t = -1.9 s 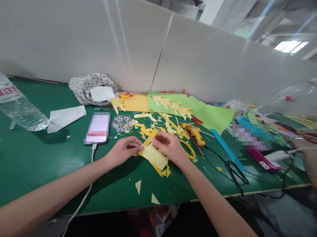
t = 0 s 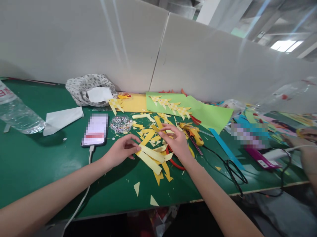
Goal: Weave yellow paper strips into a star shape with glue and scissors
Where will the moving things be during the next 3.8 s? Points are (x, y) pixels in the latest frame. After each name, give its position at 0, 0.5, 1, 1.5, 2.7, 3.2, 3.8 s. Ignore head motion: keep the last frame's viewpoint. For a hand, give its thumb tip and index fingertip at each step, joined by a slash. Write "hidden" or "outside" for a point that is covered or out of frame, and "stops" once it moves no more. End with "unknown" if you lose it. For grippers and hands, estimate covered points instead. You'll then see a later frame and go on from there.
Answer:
pale yellow paper strip: hidden hidden hidden hidden (159, 113) (162, 137) (160, 138)
right hand: (161, 131)/(161, 131) (162, 131)/(165, 131) (160, 134)/(166, 126) (157, 125)/(158, 117) (160, 115)/(163, 116) (161, 132)/(162, 134) (159, 134)/(160, 135)

